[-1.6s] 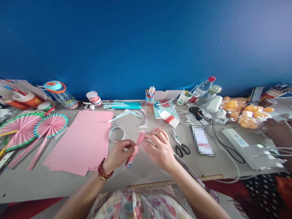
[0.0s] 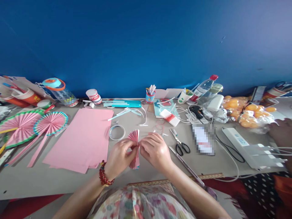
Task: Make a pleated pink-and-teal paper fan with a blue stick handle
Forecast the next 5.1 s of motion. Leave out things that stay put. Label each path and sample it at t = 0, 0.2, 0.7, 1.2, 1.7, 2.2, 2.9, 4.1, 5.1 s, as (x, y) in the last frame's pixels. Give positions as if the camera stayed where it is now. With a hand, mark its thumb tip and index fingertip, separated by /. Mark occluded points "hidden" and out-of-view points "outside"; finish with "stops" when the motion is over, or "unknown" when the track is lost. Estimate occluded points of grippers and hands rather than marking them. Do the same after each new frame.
pleated pink-and-teal paper fan: (135, 146) (135, 146) (136, 145) (136, 145) (135, 147) (134, 144) (137, 146) (139, 150) (147, 151)
left hand: (137, 146)/(139, 149) (137, 146)/(138, 148) (137, 146)/(138, 147) (137, 146)/(139, 147) (135, 146)/(136, 150) (134, 143)/(135, 144) (137, 141)/(137, 143) (137, 144)/(137, 146) (140, 154)/(141, 150)
right hand: (142, 144)/(140, 147) (142, 144)/(139, 146) (142, 144)/(139, 145) (142, 143)/(139, 146) (164, 124)/(161, 126) (165, 129)/(162, 128) (142, 149)/(138, 145) (143, 156)/(140, 154) (152, 156)/(147, 156)

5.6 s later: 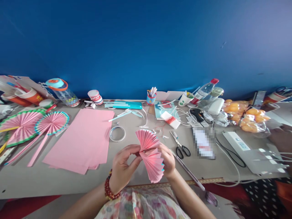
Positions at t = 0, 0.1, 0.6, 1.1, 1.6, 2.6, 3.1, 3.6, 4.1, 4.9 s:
left hand: (141, 156)/(142, 149) (141, 156)/(142, 149) (140, 157)/(142, 150) (139, 154)/(140, 151) (137, 151)/(139, 148) (134, 150)/(138, 148) stops
right hand: (151, 159)/(146, 155) (152, 161)/(145, 154) (151, 160)/(143, 155) (153, 157)/(145, 156) (151, 160)/(143, 154) (163, 150)/(159, 144) (160, 153)/(160, 150) (160, 153)/(161, 155) (161, 153)/(161, 157) (162, 155)/(163, 154)

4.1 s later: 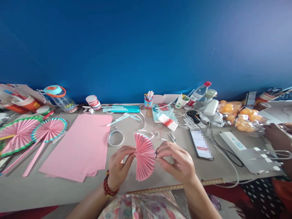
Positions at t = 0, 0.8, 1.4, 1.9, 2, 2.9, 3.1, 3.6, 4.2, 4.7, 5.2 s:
pleated pink-and-teal paper fan: (145, 156) (146, 158) (147, 160) (147, 160) (147, 160) (145, 163) (144, 162) (144, 161) (144, 159) (143, 158) (144, 156)
left hand: (132, 153)/(135, 152) (133, 155)/(137, 155) (134, 157)/(137, 155) (134, 157)/(138, 156) (134, 157)/(138, 157) (134, 160)/(138, 154) (141, 161)/(147, 159) (140, 158)/(146, 159) (143, 156)/(143, 159) (143, 156)/(145, 157) (139, 154)/(142, 155)
right hand: (159, 156)/(158, 159) (160, 157)/(160, 157) (161, 160)/(157, 157) (162, 161)/(157, 159) (162, 161)/(157, 159) (160, 156)/(158, 160) (158, 157)/(155, 161) (156, 156)/(153, 161) (156, 156)/(153, 159) (150, 155)/(151, 157) (152, 154)/(149, 155)

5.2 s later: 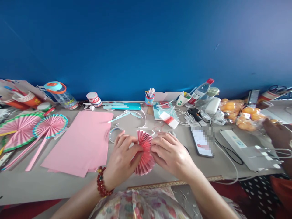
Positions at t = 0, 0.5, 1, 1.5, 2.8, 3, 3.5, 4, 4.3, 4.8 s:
pleated pink-and-teal paper fan: (145, 153) (145, 151) (145, 151) (145, 151) (144, 149) (145, 149) (132, 151) (133, 154) (133, 156) (138, 148)
left hand: (141, 150)/(144, 151) (143, 150)/(143, 151) (143, 147)/(141, 149) (139, 148)/(140, 151) (137, 147)/(138, 146) (136, 145)/(138, 146) (137, 148)/(138, 154) (138, 151)/(139, 158) (139, 151)/(140, 160) (121, 142)/(132, 142)
right hand: (153, 151)/(151, 152) (153, 151)/(152, 153) (154, 149)/(153, 152) (155, 148)/(152, 150) (156, 145)/(152, 147) (158, 145)/(152, 143) (149, 147)/(149, 134) (143, 150)/(142, 132) (142, 154)/(142, 145) (145, 147)/(146, 139)

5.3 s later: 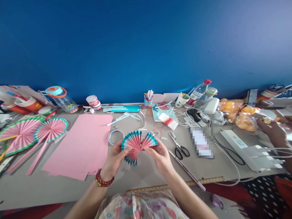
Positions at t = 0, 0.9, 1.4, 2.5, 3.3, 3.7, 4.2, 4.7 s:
pleated pink-and-teal paper fan: (138, 146) (139, 143) (136, 145) (136, 151) stops
left hand: (131, 146)/(132, 141) (131, 152)/(131, 158) (133, 145)/(135, 142) (133, 151)/(126, 134) (134, 152)/(131, 135) (133, 152)/(131, 134) (133, 151)/(130, 133) (133, 150)/(130, 132)
right hand: (146, 147)/(147, 142) (140, 153)/(143, 146) (143, 158)/(138, 150) (138, 151)/(139, 152) stops

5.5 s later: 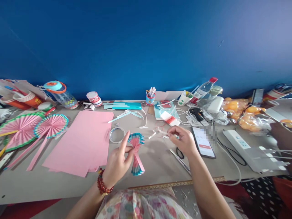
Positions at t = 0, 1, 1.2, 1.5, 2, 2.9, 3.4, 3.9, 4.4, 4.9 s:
pleated pink-and-teal paper fan: (136, 152) (140, 150) (141, 150) (142, 151) (144, 153) (145, 154) (145, 153) (145, 154) (144, 153) (144, 151)
left hand: (134, 150)/(129, 131) (136, 148)/(129, 132) (137, 149)/(129, 132) (138, 148)/(134, 132) (137, 151)/(136, 134) (138, 154)/(137, 135) (137, 151)/(133, 132) (137, 153)/(133, 133) (137, 151)/(131, 132) (136, 150)/(129, 131)
right hand: (170, 135)/(169, 136) (145, 160)/(141, 153) (145, 156)/(141, 152) (146, 156)/(143, 152) (147, 155)/(146, 155) (150, 160)/(147, 158) (160, 168)/(157, 163) (163, 169)/(154, 165) stops

